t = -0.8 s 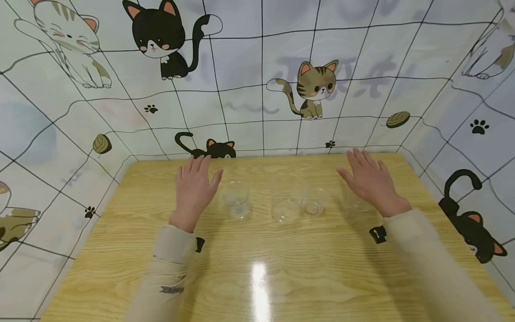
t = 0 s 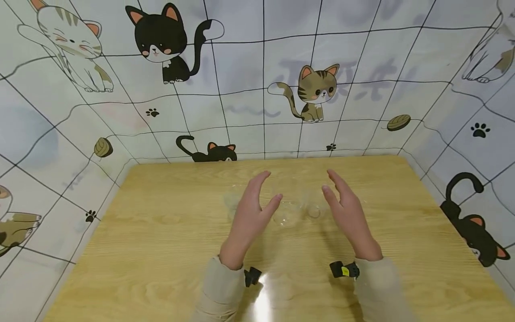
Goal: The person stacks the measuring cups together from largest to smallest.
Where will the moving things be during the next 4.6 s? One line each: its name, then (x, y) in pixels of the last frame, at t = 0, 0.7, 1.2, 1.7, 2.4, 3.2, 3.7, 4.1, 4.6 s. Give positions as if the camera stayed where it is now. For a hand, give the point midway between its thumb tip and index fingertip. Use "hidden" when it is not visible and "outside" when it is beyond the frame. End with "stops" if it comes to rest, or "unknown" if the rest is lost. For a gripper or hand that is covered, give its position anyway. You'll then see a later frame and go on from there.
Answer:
large clear measuring cup: (286, 202) (286, 202) (286, 202) (286, 202) (285, 202) (284, 205) (284, 207) (284, 209) (284, 213)
left hand: (279, 183) (284, 196) (284, 198) (281, 197) (279, 198) (282, 206) (282, 208) (283, 210) (283, 212)
right hand: (330, 179) (313, 187) (306, 193) (301, 195) (294, 197) (293, 204) (292, 209) (292, 211) (291, 215)

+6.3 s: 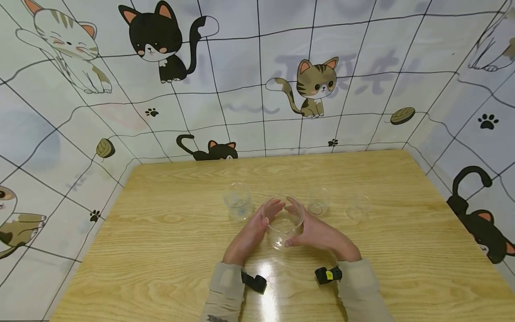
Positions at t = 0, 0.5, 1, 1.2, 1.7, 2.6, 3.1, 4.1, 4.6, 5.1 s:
left hand: (277, 209) (275, 205) (275, 205) (273, 204) (259, 195) (213, 186) (228, 188) (241, 192) (238, 194) (236, 194)

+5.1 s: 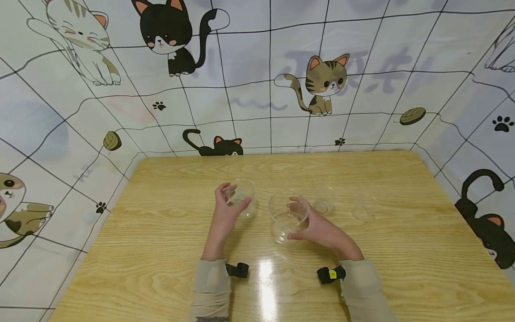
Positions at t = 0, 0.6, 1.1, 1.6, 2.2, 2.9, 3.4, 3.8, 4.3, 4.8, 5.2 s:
left hand: (242, 190) (240, 189) (235, 191) (234, 189) (230, 189) (229, 187) (240, 191) stops

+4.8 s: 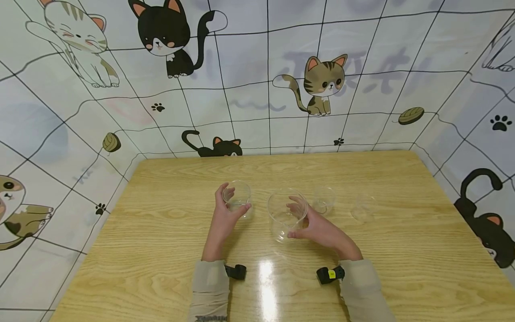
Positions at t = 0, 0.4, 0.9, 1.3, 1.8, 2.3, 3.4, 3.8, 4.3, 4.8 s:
medium clear measuring cup: (238, 200) (238, 200) (239, 200) (238, 200) (238, 201) (240, 201) (247, 200) (250, 200) (251, 199) (248, 195)
left hand: (241, 194) (242, 194) (242, 194) (241, 195) (242, 195) (244, 195) (251, 193) (255, 193) (255, 192) (252, 188)

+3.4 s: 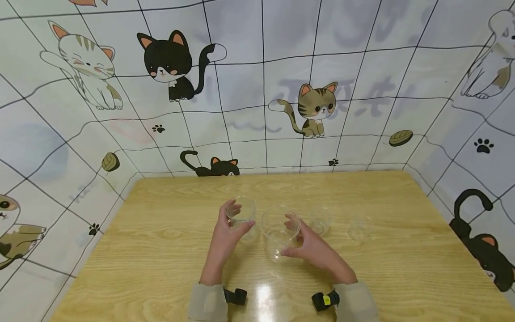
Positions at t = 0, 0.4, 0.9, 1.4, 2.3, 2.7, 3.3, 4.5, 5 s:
medium clear measuring cup: (243, 217) (246, 217) (247, 216) (244, 212) (245, 203) (255, 203) (266, 206) (277, 215) (278, 221)
left hand: (247, 211) (251, 210) (251, 209) (248, 205) (248, 197) (257, 197) (270, 200) (278, 206) (280, 210)

